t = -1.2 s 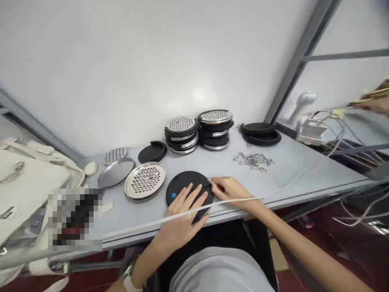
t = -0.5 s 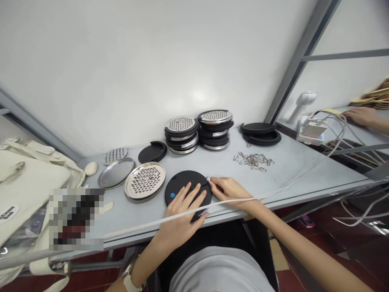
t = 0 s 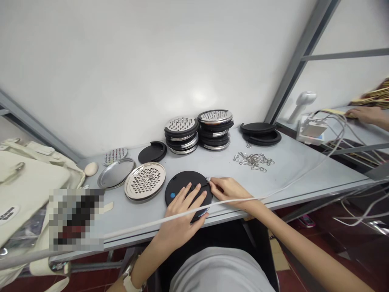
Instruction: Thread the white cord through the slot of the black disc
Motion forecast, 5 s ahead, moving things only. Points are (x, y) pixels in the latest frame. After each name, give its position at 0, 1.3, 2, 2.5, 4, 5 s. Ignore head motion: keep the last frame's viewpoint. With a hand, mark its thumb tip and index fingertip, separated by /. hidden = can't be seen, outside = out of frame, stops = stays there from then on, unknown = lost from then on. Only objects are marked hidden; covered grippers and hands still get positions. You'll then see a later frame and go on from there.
right hand: (211, 185)/(215, 193) (212, 186)/(215, 193) (212, 185)/(215, 193) (212, 186)/(218, 194) (213, 188)/(223, 193) (212, 185)/(215, 192)

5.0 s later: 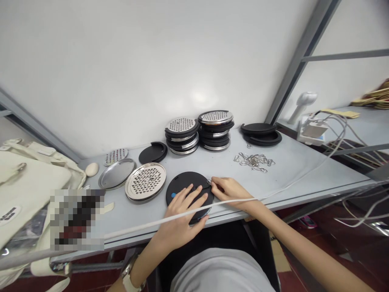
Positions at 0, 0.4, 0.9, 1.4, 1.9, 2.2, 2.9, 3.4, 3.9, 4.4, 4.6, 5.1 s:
right hand: (213, 186)/(216, 193) (212, 186)/(211, 185) (212, 183)/(215, 189) (211, 182)/(215, 189) (211, 183)/(218, 191) (211, 183)/(218, 191) (211, 183)/(215, 191) (211, 182)/(213, 190) (211, 182)/(213, 190) (213, 185)/(219, 193) stops

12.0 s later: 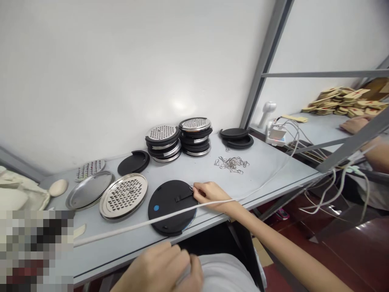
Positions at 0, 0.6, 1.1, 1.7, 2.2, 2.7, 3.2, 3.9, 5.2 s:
right hand: (195, 191)/(200, 199) (196, 192)/(201, 200) (197, 194)/(204, 201) (197, 195)/(205, 200) (195, 192)/(200, 198) (195, 192)/(196, 194) (195, 192)/(199, 198) (193, 189)/(199, 199) (194, 190)/(193, 191)

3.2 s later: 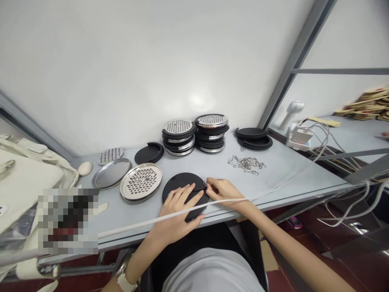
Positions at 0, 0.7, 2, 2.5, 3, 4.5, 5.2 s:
right hand: (207, 187)/(211, 193) (206, 184)/(210, 194) (207, 184)/(206, 185) (206, 183)/(204, 183) (207, 190)/(205, 186) (207, 191)/(209, 186) (208, 191)/(209, 186)

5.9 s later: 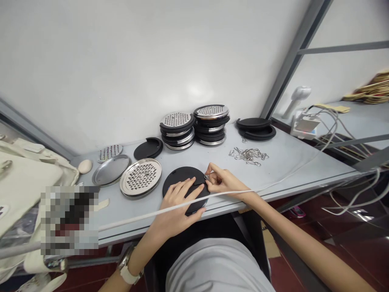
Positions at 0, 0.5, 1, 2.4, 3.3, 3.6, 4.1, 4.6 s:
right hand: (207, 184)/(209, 178) (209, 185)/(207, 178) (209, 183)/(206, 180) (206, 174)/(208, 179) (208, 172)/(209, 176) (206, 175)/(206, 176) (207, 181)/(203, 177) (207, 182)/(205, 178)

